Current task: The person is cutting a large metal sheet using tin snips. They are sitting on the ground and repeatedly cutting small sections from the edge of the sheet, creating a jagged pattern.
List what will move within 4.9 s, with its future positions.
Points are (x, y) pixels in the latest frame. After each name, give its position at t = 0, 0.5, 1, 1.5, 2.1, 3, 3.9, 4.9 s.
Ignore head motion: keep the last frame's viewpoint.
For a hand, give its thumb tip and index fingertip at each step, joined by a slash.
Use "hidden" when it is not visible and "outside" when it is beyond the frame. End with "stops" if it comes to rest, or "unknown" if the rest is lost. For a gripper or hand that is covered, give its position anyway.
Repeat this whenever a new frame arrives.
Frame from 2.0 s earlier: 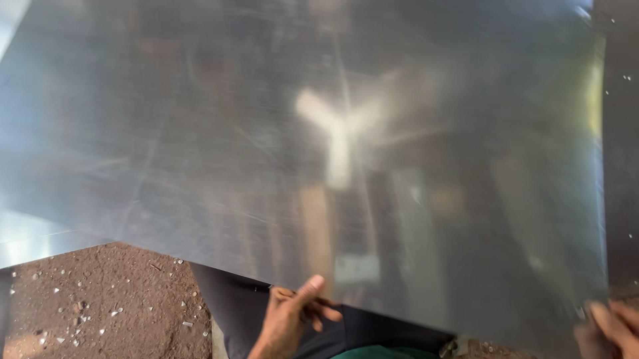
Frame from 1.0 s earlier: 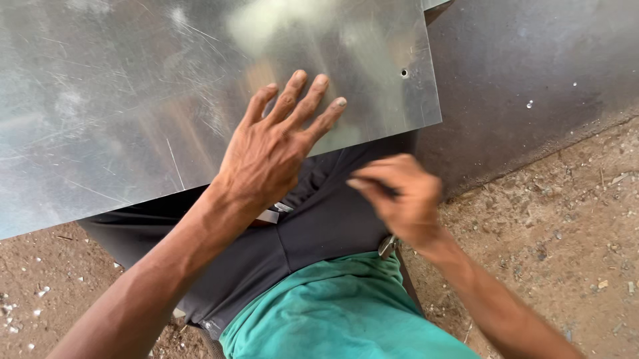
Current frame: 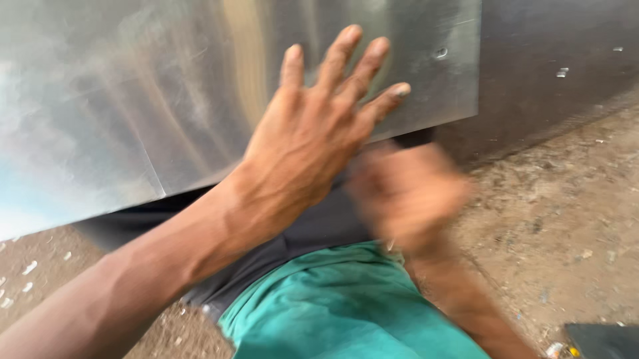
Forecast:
large shiny metal sheet: (220, 95) (233, 90) (232, 93) (239, 86) (243, 101) (99, 194) (97, 219) (210, 108)
teal-handled tin snips: (393, 242) (393, 242) (393, 242) (393, 242) (393, 242) (394, 212) (302, 181) (371, 183)
small dark metal marking gauge: (478, 135) (484, 119) (473, 118) (409, 125) (363, 129) stops
left hand: (327, 151)/(391, 80) (330, 141)/(393, 90) (334, 142)/(397, 91) (364, 149)/(438, 70) (369, 114)/(371, 109) (163, 259)/(174, 240) (120, 274)/(139, 271) (326, 138)/(327, 128)
right hand: (391, 138)/(395, 136) (492, 139)/(481, 123) (470, 134)/(483, 123) (445, 131)/(444, 142) (402, 216)/(410, 180) (387, 240)/(373, 232) (336, 226)/(325, 214) (356, 241)/(343, 223)

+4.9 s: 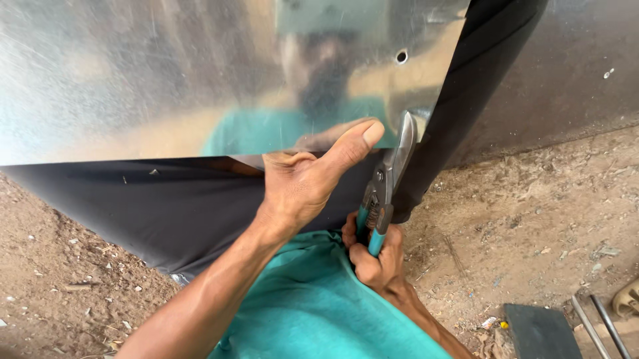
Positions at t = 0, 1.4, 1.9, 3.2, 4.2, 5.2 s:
large shiny metal sheet: (225, 78) (144, 58) (163, 57) (123, 151) (81, 172) (196, 88)
teal-handled tin snips: (384, 187) (392, 194) (440, 209) (360, 249) (245, 235) (382, 205)
left hand: (363, 144)/(362, 128) (352, 100)/(337, 68) (344, 152)/(325, 96) (166, 225)/(170, 211) (155, 255)/(141, 218) (358, 129)/(367, 110)
right hand: (362, 251)/(349, 228) (386, 238)/(382, 231) (400, 242)/(392, 226) (412, 273)/(393, 247) (329, 248)/(333, 231) (372, 248)/(362, 231)

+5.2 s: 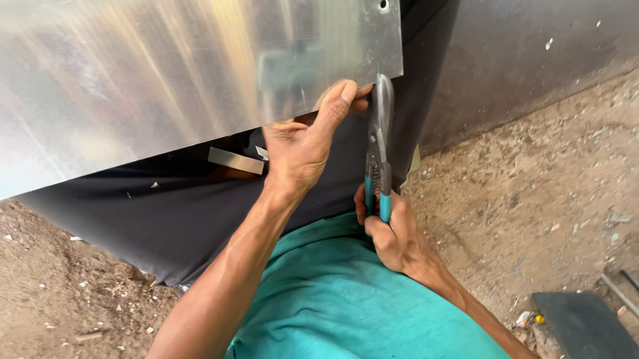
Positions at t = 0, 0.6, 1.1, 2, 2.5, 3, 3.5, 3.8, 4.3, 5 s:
large shiny metal sheet: (195, 72) (170, 86) (178, 75) (196, 56) (192, 57) (170, 49) (133, 64) (100, 63) (142, 75) (116, 82)
teal-handled tin snips: (378, 155) (380, 165) (391, 147) (412, 132) (390, 148) (396, 137) (374, 169) (387, 173) (352, 156) (360, 127)
left hand: (347, 95)/(352, 80) (297, 112)/(305, 103) (315, 96)/(322, 87) (342, 84)/(346, 76) (343, 85)/(340, 78) (364, 66)/(363, 60) (331, 94)/(329, 80) (139, 140)/(149, 130) (197, 123)/(232, 123) (181, 111)/(207, 99)
right hand: (376, 224)/(364, 210) (393, 230)/(376, 208) (404, 211)/(386, 196) (440, 196)/(421, 177) (387, 219)/(365, 184) (384, 188)/(391, 177) (383, 219)/(381, 213) (388, 221)/(385, 217) (378, 216)/(353, 193) (399, 168)/(399, 166)

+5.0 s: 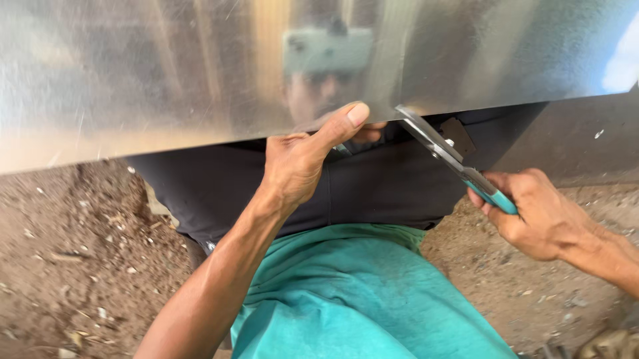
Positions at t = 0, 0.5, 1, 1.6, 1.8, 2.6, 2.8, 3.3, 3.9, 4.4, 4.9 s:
large shiny metal sheet: (300, 68) (292, 59) (283, 65) (294, 49) (206, 72) (153, 137) (173, 126) (229, 98) (224, 84) (194, 106) (310, 91)
teal-handled tin snips: (454, 163) (443, 164) (486, 159) (458, 171) (420, 172) (352, 154) (369, 154) (395, 159) (421, 225) (411, 235) (411, 235)
small dark metal marking gauge: (456, 136) (456, 136) (456, 136) (456, 136) (456, 136) (456, 136) (456, 136) (456, 136) (456, 136) (456, 136) (482, 170)
left hand: (355, 113)/(363, 105) (462, 101)/(460, 86) (493, 89)/(480, 82) (189, 148)/(181, 122) (105, 182)/(120, 170) (198, 184)/(233, 167) (232, 167)/(256, 147) (366, 136)/(380, 116) (348, 108)/(335, 84) (98, 223)/(137, 170) (320, 189)/(319, 188)
right hand: (486, 212)/(482, 209) (395, 227)/(389, 210) (489, 208)/(491, 206) (442, 224)/(435, 217) (421, 224)/(408, 221) (398, 198)/(392, 188) (403, 202)/(397, 194) (372, 232)/(368, 225) (431, 258)/(438, 252) (331, 150)/(334, 132) (446, 168)/(460, 153)

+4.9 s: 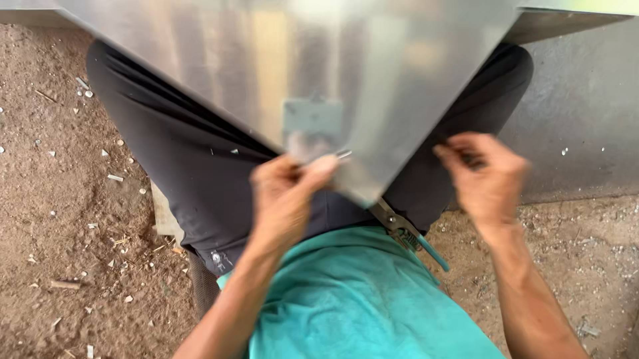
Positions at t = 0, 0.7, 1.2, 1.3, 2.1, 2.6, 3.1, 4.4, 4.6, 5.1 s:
large shiny metal sheet: (310, 75) (312, 39) (321, 33) (325, 36) (319, 23) (349, 36) (391, 60) (262, 48) (256, 52) (281, 54)
teal-handled tin snips: (404, 231) (404, 231) (404, 231) (404, 231) (404, 231) (398, 236) (466, 229) (351, 191) (331, 184) (341, 180)
small dark metal marking gauge: (469, 159) (467, 72) (489, 87) (492, 93) hidden hidden hidden (390, 149) stops
left hand: (319, 167)/(317, 168) (411, 121)/(405, 129) (408, 122)/(403, 133) (408, 123)/(404, 138) (411, 130)/(407, 129) (397, 142)/(390, 140) (481, 155)/(475, 155) (247, 160)/(256, 162) (240, 157)/(253, 160) (268, 158)/(274, 167)
right hand: (436, 148)/(447, 133) (481, 112)/(485, 96) (506, 99)/(506, 84) (493, 99)/(497, 89) (483, 150)/(467, 140) (431, 279)/(435, 250) (461, 278)/(440, 256) (385, 249)/(362, 227) (362, 239)/(337, 212) (367, 223)/(363, 214)

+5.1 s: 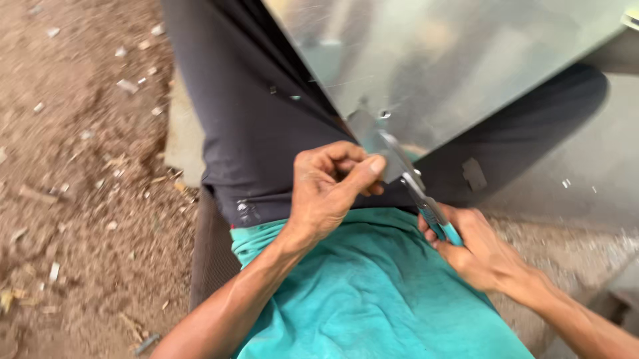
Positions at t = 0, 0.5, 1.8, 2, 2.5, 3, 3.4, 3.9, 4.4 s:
large shiny metal sheet: (434, 62) (419, 53) (395, 37) (319, 34) (250, 10) (312, 18) (448, 39) (513, 72) (490, 60)
teal-handled tin snips: (421, 197) (437, 189) (421, 214) (394, 197) (319, 140) (378, 145) (477, 213) (488, 214) (492, 201)
left hand: (377, 164)/(373, 172) (404, 178)/(395, 186) (386, 165)/(382, 159) (300, 151)/(298, 155) (189, 133)/(189, 94) (218, 69)/(231, 86) (515, 144)/(508, 137) (553, 168)/(547, 153) (536, 167)/(530, 157)
right hand: (437, 246)/(430, 236) (448, 229)/(446, 223) (429, 250)/(427, 249) (415, 233)/(406, 224) (379, 184)/(355, 166) (424, 192)/(403, 179) (457, 264)/(439, 226) (472, 261)/(463, 224) (465, 241)/(456, 223)

